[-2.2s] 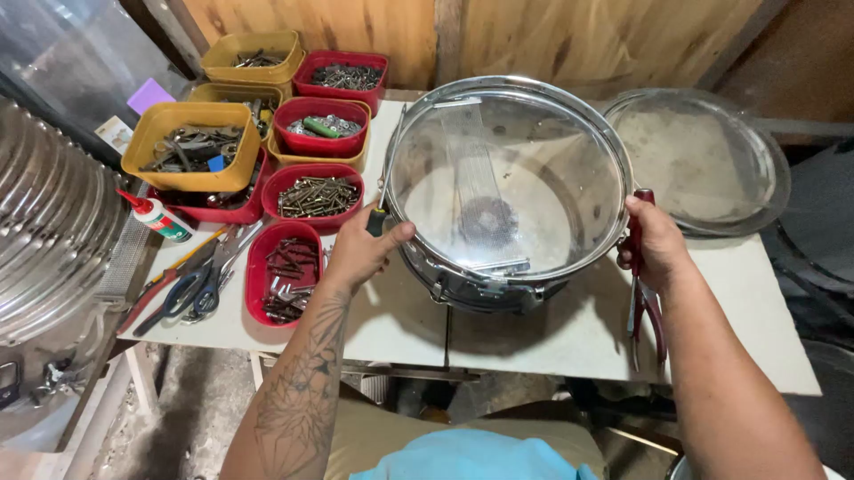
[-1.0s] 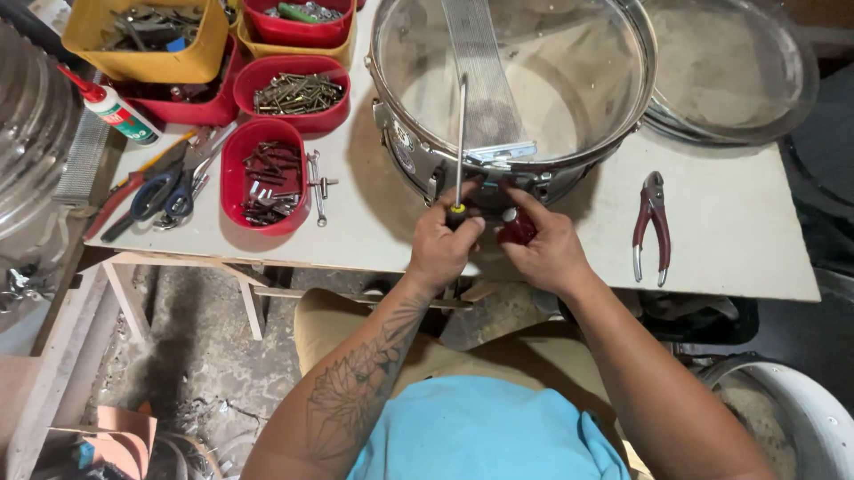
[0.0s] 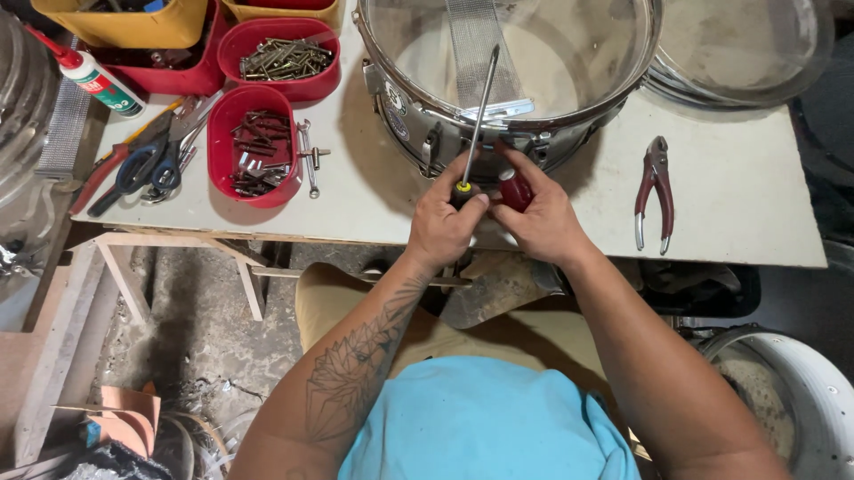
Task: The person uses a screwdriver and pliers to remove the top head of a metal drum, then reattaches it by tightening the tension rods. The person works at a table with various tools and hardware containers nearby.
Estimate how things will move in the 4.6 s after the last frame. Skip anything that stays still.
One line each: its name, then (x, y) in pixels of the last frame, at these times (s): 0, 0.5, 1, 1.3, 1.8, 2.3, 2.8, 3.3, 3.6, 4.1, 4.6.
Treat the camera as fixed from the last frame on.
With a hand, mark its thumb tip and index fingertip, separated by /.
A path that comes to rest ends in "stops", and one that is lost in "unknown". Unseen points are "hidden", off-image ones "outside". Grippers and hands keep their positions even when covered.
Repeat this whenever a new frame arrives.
black and yellow screwdriver: (467, 173) (468, 171) (450, 174) (449, 166) (440, 158) (443, 162) (442, 159) (436, 164) (457, 151) (464, 143) (468, 146)
red-handled screwdriver: (516, 191) (517, 188) (524, 201) (575, 112) (537, 84) (562, 83) (560, 84) (557, 84) (556, 81) (541, 58) (542, 54)
left hand: (484, 197)/(478, 151) (484, 197)/(478, 149) (474, 189)/(469, 161) (472, 180)/(460, 179) (478, 166)/(464, 178) (480, 175)/(468, 184) (483, 170)/(470, 179) (462, 170)/(450, 163) (486, 162)/(462, 150) (488, 153)/(473, 148) (487, 156)/(469, 152)
right hand: (495, 202)/(497, 148) (495, 203)/(499, 152) (493, 207)/(498, 177) (541, 133)/(563, 110) (479, 113)/(533, 90) (498, 95)/(546, 83) (496, 89)/(541, 80) (493, 83)/(535, 81) (492, 91)/(539, 79) (494, 91)/(542, 76) (496, 90)/(549, 79)

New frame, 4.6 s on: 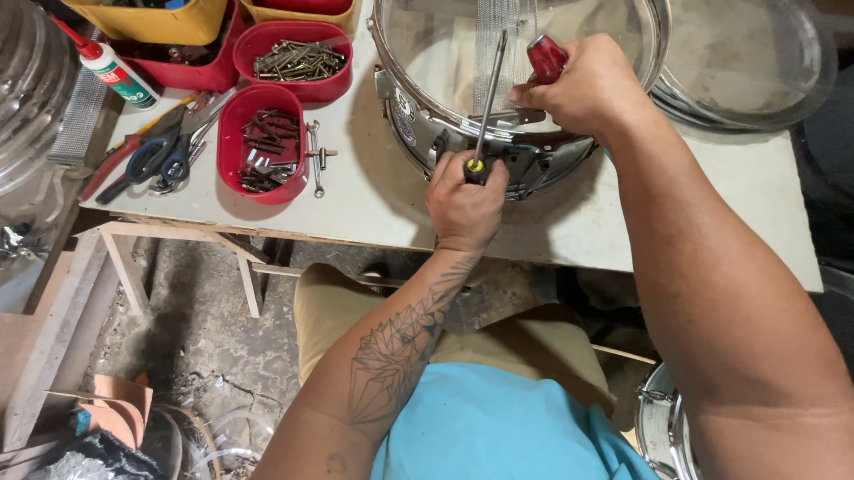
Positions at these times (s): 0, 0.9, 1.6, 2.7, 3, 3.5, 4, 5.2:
chrome snare drum shell: (512, 67) (510, 68) (515, 65) (529, 74) (530, 71) (513, 53) (515, 42) (516, 45)
clear drum head with metal hoop: (520, 25) (520, 28) (522, 24) outside outside outside outside outside
black and yellow screwdriver: (478, 152) (448, 175) (447, 167) (428, 103) (423, 99) (357, 76) (386, 17) (357, 36)
red-handled screwdriver: (555, 67) (551, 66) (585, 209) (578, 180) (574, 176) (519, 161) (501, 154) (504, 162)
left hand: (496, 162)/(479, 158) (488, 179)/(480, 184) (491, 176)/(486, 178) (501, 111)/(491, 104) (495, 104)/(486, 98) (428, 80)/(420, 76) (443, 23)/(396, 7) (404, 60)/(403, 23)
right hand: (508, 99)/(561, 91) (510, 95)/(552, 94) (565, 191)/(577, 193) (561, 175)/(571, 169) (554, 172)/(563, 167) (503, 156)/(514, 159) (482, 150)/(499, 154) (492, 158)/(501, 160)

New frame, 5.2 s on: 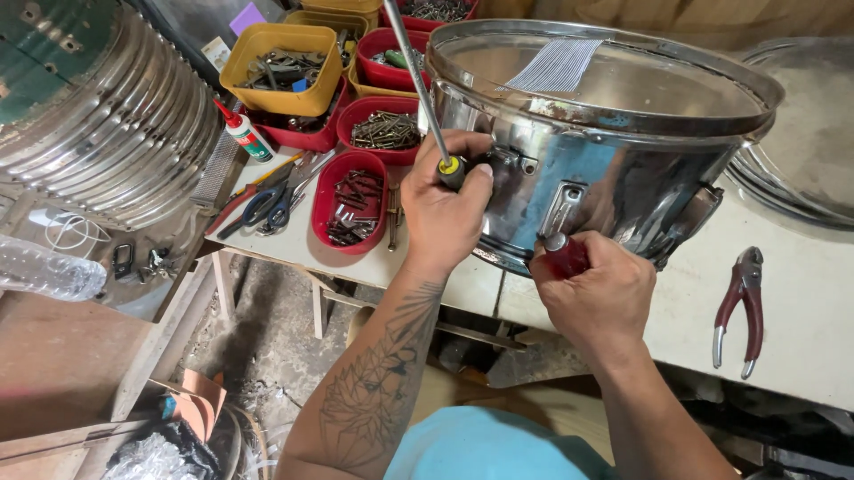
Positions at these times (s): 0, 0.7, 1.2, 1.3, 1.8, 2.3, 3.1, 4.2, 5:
chrome snare drum shell: (587, 160) (584, 160) (584, 158) (584, 157) (583, 156) (584, 154) (594, 144) (579, 130) (579, 130)
clear drum head with metal hoop: (603, 77) (600, 82) (598, 85) (598, 84) (596, 87) (595, 90) (608, 103) (587, 99) (587, 99)
black and yellow screwdriver: (443, 149) (452, 147) (453, 153) (456, 150) (466, 143) (464, 154) (508, 198) (484, 261) (634, 271)
red-handled screwdriver: (567, 256) (556, 261) (550, 263) (550, 263) (547, 265) (547, 268) (566, 271) (595, 286) (694, 278)
left hand: (481, 168)/(484, 142) (510, 159)/(482, 150) (506, 160)/(480, 156) (506, 161)/(482, 157) (499, 166)/(484, 162) (501, 175)/(485, 170) (537, 216)/(508, 199) (488, 281)/(483, 253) (627, 320)/(634, 284)
right hand: (556, 250)/(564, 254) (549, 251)/(558, 260) (539, 254)/(555, 260) (537, 255)/(555, 259) (543, 258)/(556, 262) (541, 262)/(557, 266) (562, 262)/(585, 278) (567, 317)/(564, 283) (680, 338)/(684, 294)

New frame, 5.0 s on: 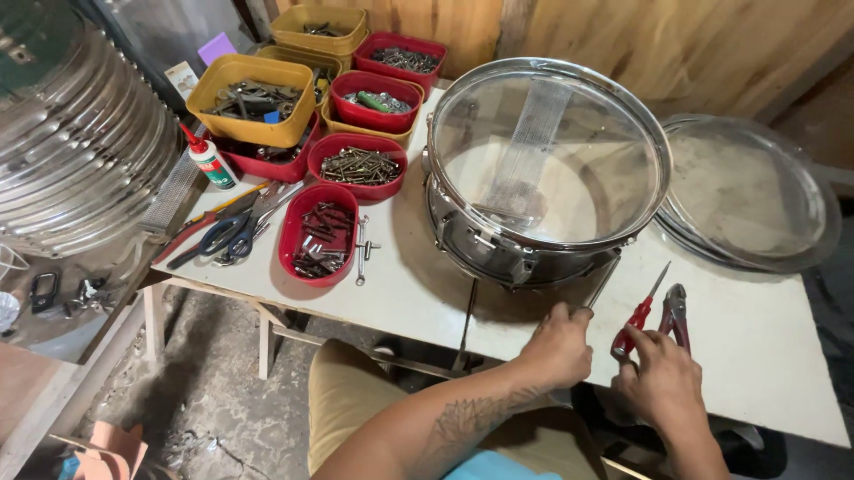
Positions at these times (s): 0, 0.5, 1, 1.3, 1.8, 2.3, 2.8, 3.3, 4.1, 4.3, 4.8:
clear drum head with metal hoop: (548, 153) (548, 153) (548, 153) (548, 153) (550, 151) (595, 113) (421, 210) (334, 338) (351, 336) (350, 327) (329, 308)
black and yellow screwdriver: (590, 304) (602, 318) (579, 320) (565, 318) (551, 338) (352, 336) (108, 297) (92, 332) (184, 347) (184, 344) (160, 314)
left hand: (586, 349)/(589, 316) (576, 356)/(578, 337) (538, 346)/(548, 327) (520, 341)/(524, 321) (530, 361)/(518, 357) (371, 399)/(375, 364) (114, 311)/(226, 242) (175, 355)/(158, 344) (223, 377)/(224, 365) (224, 376)/(230, 361) (198, 346)/(202, 342)
right hand: (629, 366)/(630, 325) (620, 364)/(626, 322) (624, 357)/(629, 319) (621, 352)/(629, 318) (663, 190)/(679, 198) (706, 187)/(712, 180) (557, 412)/(586, 366) (426, 438)/(457, 427) (427, 412)/(426, 405) (466, 379)/(464, 362) (521, 257)/(541, 246)

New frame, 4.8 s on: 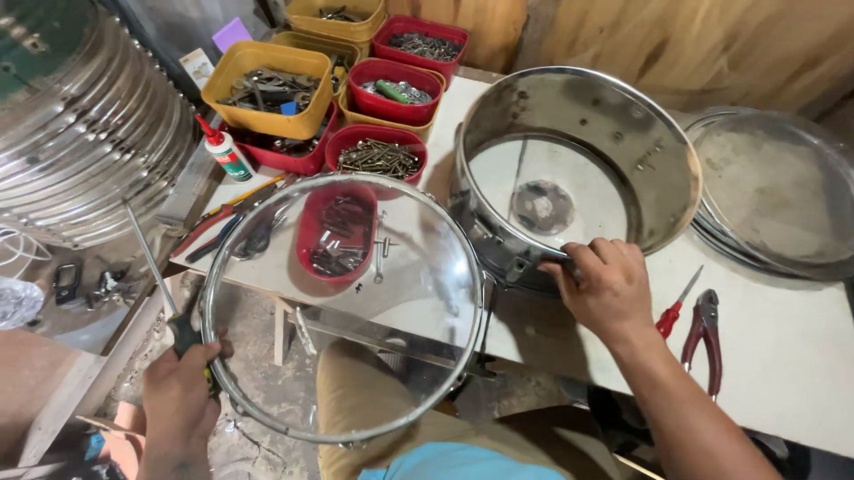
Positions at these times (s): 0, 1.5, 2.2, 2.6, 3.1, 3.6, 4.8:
clear drum head with metal hoop: (343, 307) (352, 260) (358, 265) (360, 282) (346, 280) (362, 282) (326, 220)
black and yellow screwdriver: (176, 315) (196, 268) (223, 315) (240, 345) (194, 341) (245, 345) (184, 249)
left hand: (214, 347)/(218, 343) (231, 286)/(223, 295) (273, 324)/(287, 321) (272, 352)/(280, 339) (243, 363)/(247, 353) (281, 365)/(294, 331) (230, 276)/(230, 261)
right hand: (545, 264)/(567, 253) (570, 264)/(573, 263) (430, 327)/(433, 317) (437, 334)/(439, 323) (443, 338)/(441, 326) (442, 339)/(447, 329) (393, 301)/(404, 291)

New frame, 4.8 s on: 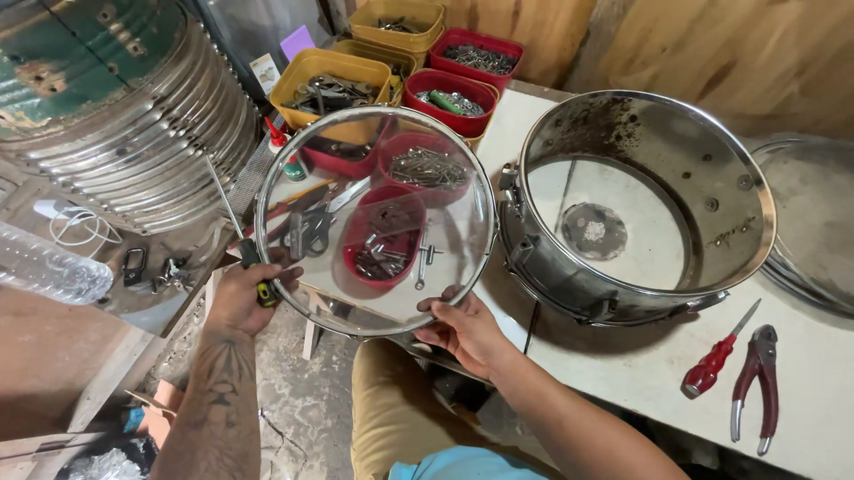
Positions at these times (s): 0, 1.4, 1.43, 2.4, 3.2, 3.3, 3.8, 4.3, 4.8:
chrome snare drum shell: (639, 208) (639, 208) (639, 208) (639, 208) (639, 208) (643, 199) (693, 196) (673, 208) (647, 204)
clear drum head with metal hoop: (375, 221) (390, 231) (391, 232) (388, 233) (401, 229) stops
black and yellow screwdriver: (243, 240) (246, 236) (246, 235) (274, 278) (729, 192) (709, 209) (566, 162) (446, 194) (430, 196)
left hand: (282, 269)/(282, 254) (281, 244)/(280, 248) (281, 245)/(280, 248) (302, 298)/(285, 297) (526, 282)/(510, 255) (525, 246)/(507, 222) (595, 192)/(584, 207) (430, 216)/(429, 187) (409, 213)/(415, 190)
right hand: (435, 306)/(445, 297) (430, 315)/(431, 318) (430, 316)/(431, 320) (425, 348)/(430, 364) (739, 229)/(743, 210) (716, 227)/(715, 211) (583, 223)/(578, 172) (544, 233)/(543, 200) (539, 231)/(531, 187)

